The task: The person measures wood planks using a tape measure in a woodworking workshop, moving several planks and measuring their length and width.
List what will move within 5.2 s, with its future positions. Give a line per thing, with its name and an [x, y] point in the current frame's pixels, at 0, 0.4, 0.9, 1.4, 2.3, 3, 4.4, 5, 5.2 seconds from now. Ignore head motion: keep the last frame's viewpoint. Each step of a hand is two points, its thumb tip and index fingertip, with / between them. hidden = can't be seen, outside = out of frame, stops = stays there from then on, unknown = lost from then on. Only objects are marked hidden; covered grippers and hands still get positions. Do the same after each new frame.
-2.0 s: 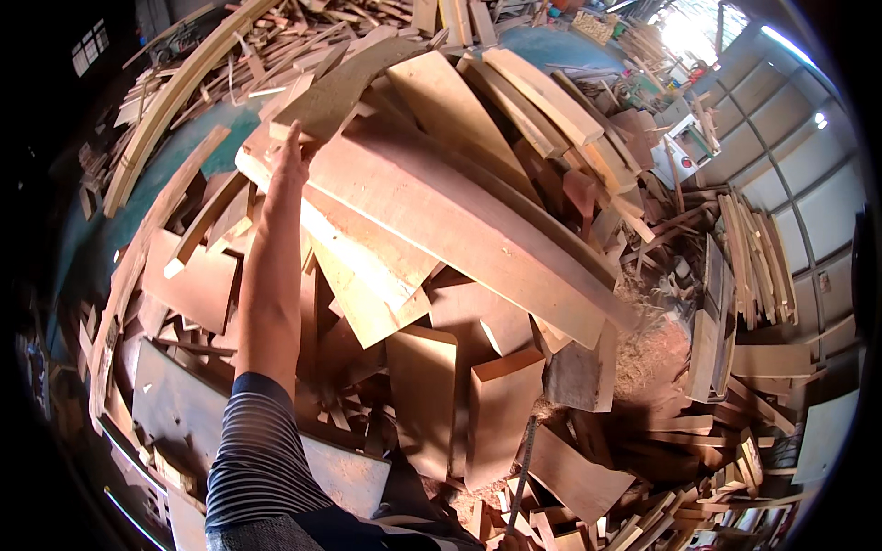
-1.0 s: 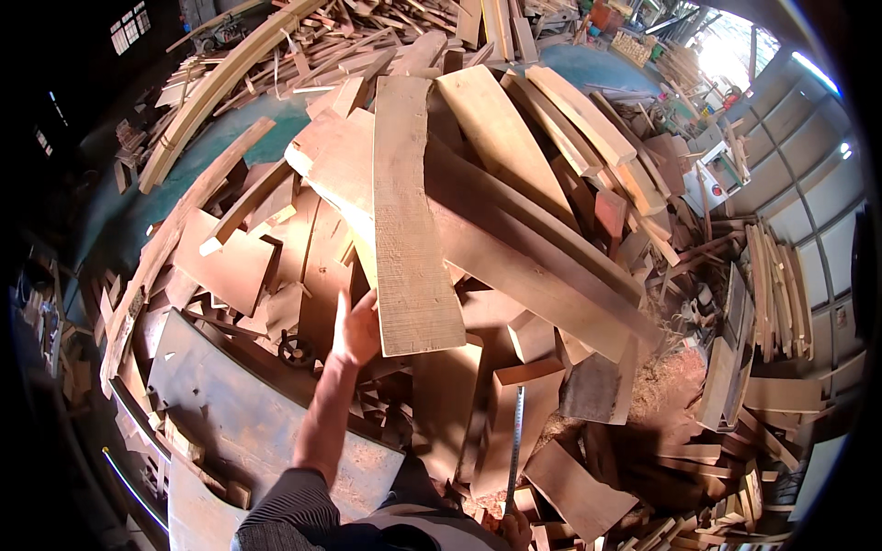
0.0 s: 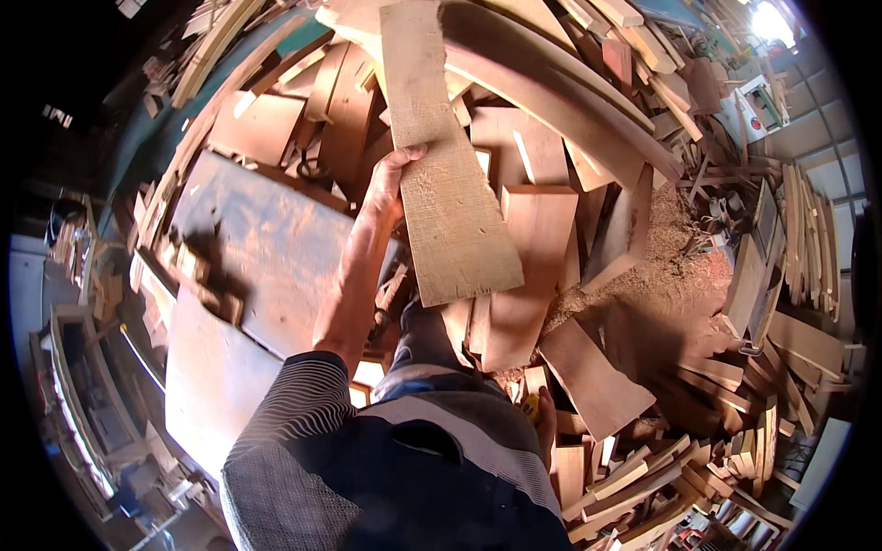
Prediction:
rough wooden plank with a cracked edge: [436, 168] [476, 284] [484, 346] [467, 410] [394, 437] [285, 437] [295, 414] [327, 422] [336, 426]
yellow tape measure: [532, 406] [582, 435] [554, 385] [524, 415] [429, 467] [322, 454] [383, 347] [414, 348] [427, 348]
grey metal sliding saw table: [220, 379] [220, 379] [220, 379] [220, 379] [220, 379] [220, 379] [220, 379] [273, 381] [280, 381]
left hand: [421, 149]/[432, 144] [462, 322]/[468, 292] [448, 452]/[443, 404] [421, 471]/[435, 440] [355, 504]/[350, 477] [269, 488]/[260, 476] [290, 461]/[256, 444] [316, 471]/[281, 454] [318, 480]/[287, 456]
right hand: [546, 399]/[542, 388] [592, 426]/[588, 411] [567, 367]/[543, 340] [530, 390]/[508, 386] [415, 447]/[411, 445] [300, 441]/[302, 439] [351, 329]/[359, 323] [389, 331]/[396, 324] [403, 333]/[406, 328]

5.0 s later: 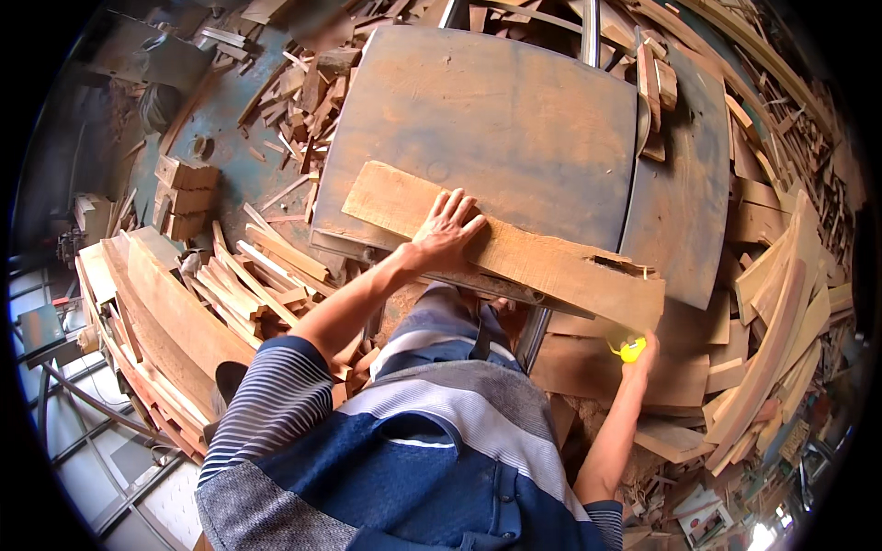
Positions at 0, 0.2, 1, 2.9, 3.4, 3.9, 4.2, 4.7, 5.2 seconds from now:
rough wooden plank with a cracked edge: [504, 249] [504, 262] [506, 281] stops
yellow tape measure: [633, 349] [631, 357] [612, 352] [629, 339] [626, 314] [625, 311] [624, 309] [551, 370] [531, 396]
grey metal sliding saw table: [482, 145] [492, 156] [490, 172] [499, 166] stops
left hand: [472, 268]/[482, 215] [463, 275]/[485, 226] [436, 287]/[460, 258] [331, 213]/[328, 219] [335, 211]/[329, 226] [332, 208]/[329, 221] [330, 205]/[327, 214] [387, 219]/[383, 207] [467, 302]/[479, 260]
right hand: [648, 328]/[647, 328] [642, 335]/[643, 335] [624, 328]/[629, 325] [616, 344]/[629, 325] [614, 322]/[627, 304] [615, 319]/[624, 304] [614, 316]/[622, 302] [541, 370]/[552, 354] [525, 396]/[525, 381]

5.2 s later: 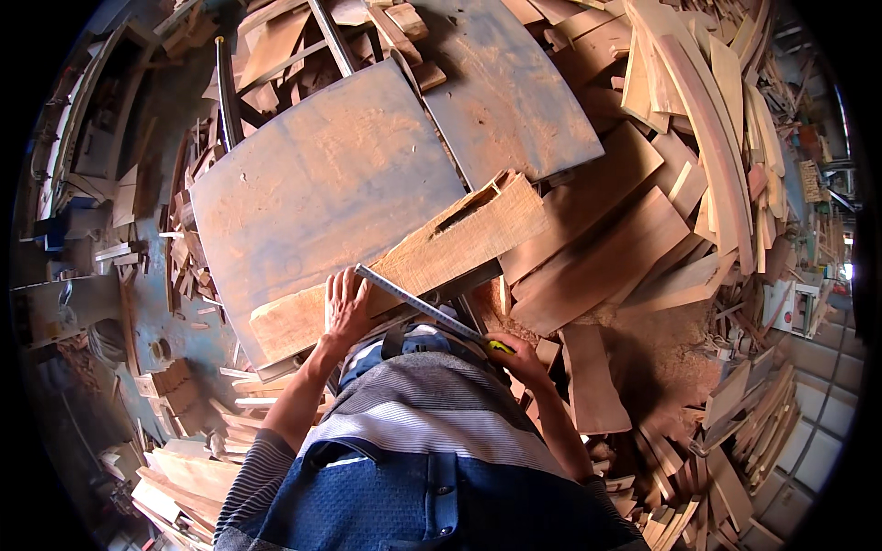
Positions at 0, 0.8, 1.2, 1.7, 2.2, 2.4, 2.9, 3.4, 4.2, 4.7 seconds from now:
rough wooden plank with a cracked edge: [402, 270] [365, 203] [350, 162] [343, 152] [335, 145] [326, 150] [334, 137] [333, 131] [327, 122] [309, 123]
yellow tape measure: [499, 347] [483, 339] hidden hidden hidden hidden [511, 339] hidden hidden hidden
grey metal sliding saw table: [328, 196] [300, 146] [294, 114] [289, 108] [287, 107] [282, 106] [284, 100] [283, 94] [278, 90] [275, 86]
left hand: [386, 315]/[365, 278] [349, 248]/[334, 205] [334, 200]/[322, 159] [328, 186]/[319, 147] [324, 177]/[316, 140] [325, 177]/[317, 139] [316, 174]/[308, 136] [315, 166]/[309, 129] [315, 154]/[307, 117] [310, 146]/[303, 110]
right hand: [491, 352]/[486, 339] [479, 346]/[478, 331] [486, 354]/[486, 342] [472, 346]/[471, 335] [478, 342]/[479, 328] [483, 336]/[486, 319] [505, 342]/[506, 332] [497, 338]/[502, 332] stops

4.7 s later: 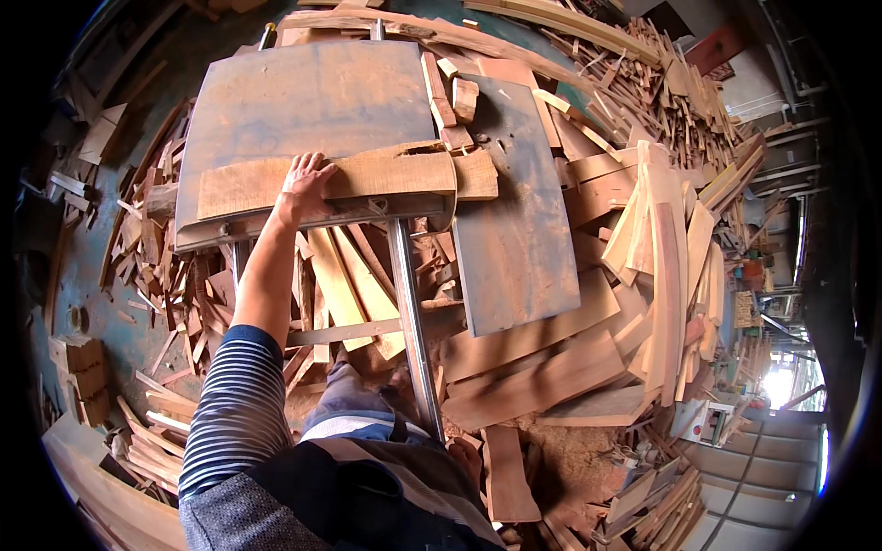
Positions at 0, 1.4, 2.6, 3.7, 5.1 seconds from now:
rough wooden plank with a cracked edge: [331, 180] [346, 306] [345, 301] [328, 290] [347, 301]
yellow tape measure: hidden hidden hidden [512, 383] [443, 462]
grey metal sliding saw table: [311, 118] [327, 191] [329, 197] [292, 216] [317, 216]
short square wooden offcut: [475, 175] [477, 174] [501, 210] [501, 341] hidden
left hand: [326, 208]/[333, 165] [335, 338]/[344, 305] [342, 333]/[337, 294] [346, 320]/[350, 281] [344, 334]/[342, 287]
right hand: [452, 448]/[456, 439] [496, 192]/[480, 153] [509, 241]/[515, 191] [519, 353]/[505, 357] [451, 447]/[444, 450]

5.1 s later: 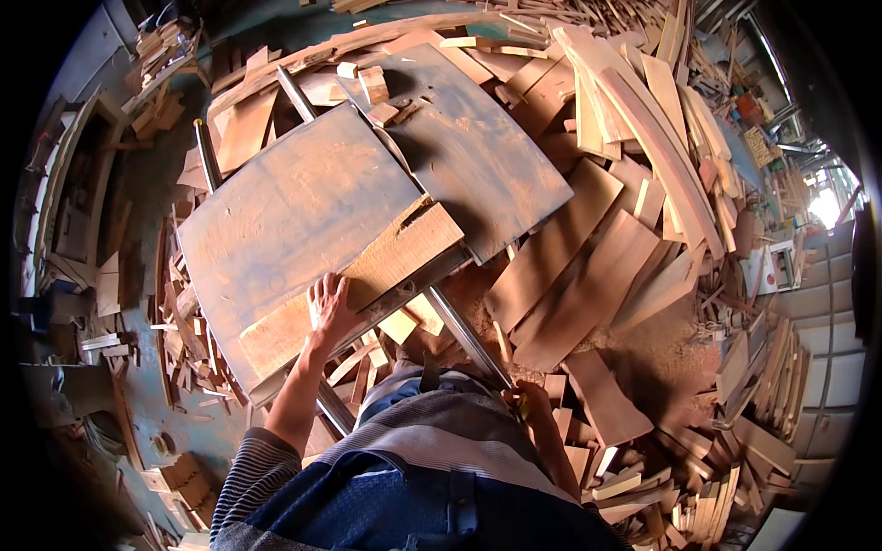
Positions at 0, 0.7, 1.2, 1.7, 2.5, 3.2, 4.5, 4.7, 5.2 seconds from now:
rough wooden plank with a cracked edge: [356, 287] [347, 306] [354, 308] [364, 320] [376, 315] [377, 317] [453, 336] [495, 365] [576, 444]
yellow tape measure: [517, 398] hidden hidden hidden [508, 390] [486, 297] [591, 388] [610, 445] [602, 533]
grey metal sliding saw table: [300, 234] [310, 245] [327, 243] [326, 253] [315, 253] [346, 258] stops
left hand: [366, 316]/[346, 278] [367, 337]/[337, 291] [377, 340]/[346, 294] [382, 351]/[355, 306] [388, 350]/[369, 314] [384, 352]/[367, 317] [468, 369]/[484, 344] [526, 390]/[564, 371] [607, 431]/[627, 440]
right hand: [517, 381]/[512, 387] [528, 389]/[525, 398] [549, 396]/[553, 406] [536, 394]/[539, 392] [510, 389]/[510, 394] [466, 265]/[482, 276] [597, 360]/[589, 359] [621, 420]/[614, 420] [625, 528]/[621, 522]

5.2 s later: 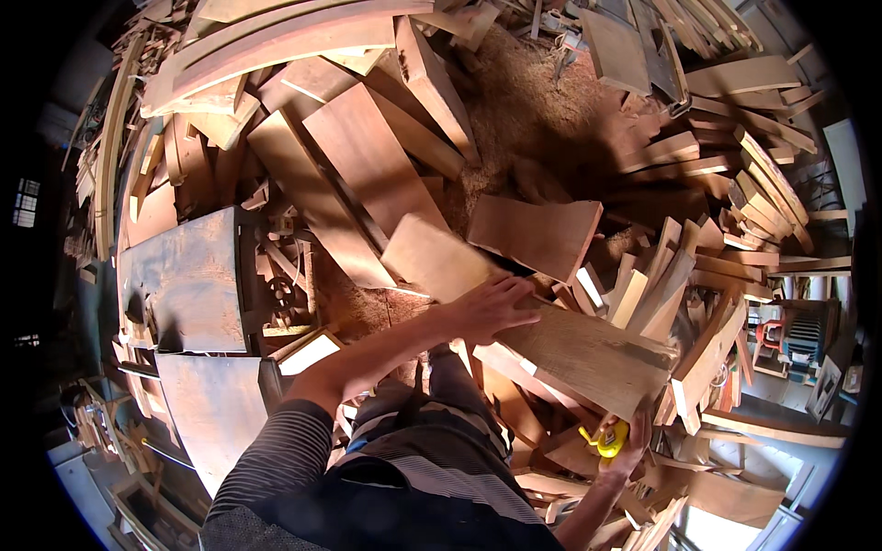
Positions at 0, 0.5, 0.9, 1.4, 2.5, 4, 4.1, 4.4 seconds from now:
rough wooden plank with a cracked edge: [535, 320] [524, 226] stops
yellow tape measure: [611, 438] [584, 308] [487, 358] [473, 350] [512, 305] hidden hidden hidden
left hand: [501, 330]/[538, 314] [400, 362]/[403, 349] [385, 396]/[378, 397] [367, 368]/[364, 374] [356, 370]/[353, 375] [348, 288]/[344, 289] [348, 290]/[344, 291] [353, 296]/[350, 297]
right hand: [643, 407]/[634, 400] [583, 268]/[582, 264] [463, 340]/[468, 347] [453, 339]/[453, 334] [494, 288]/[495, 292] [442, 323]/[457, 309] [444, 323]/[457, 309] [449, 328]/[465, 309]

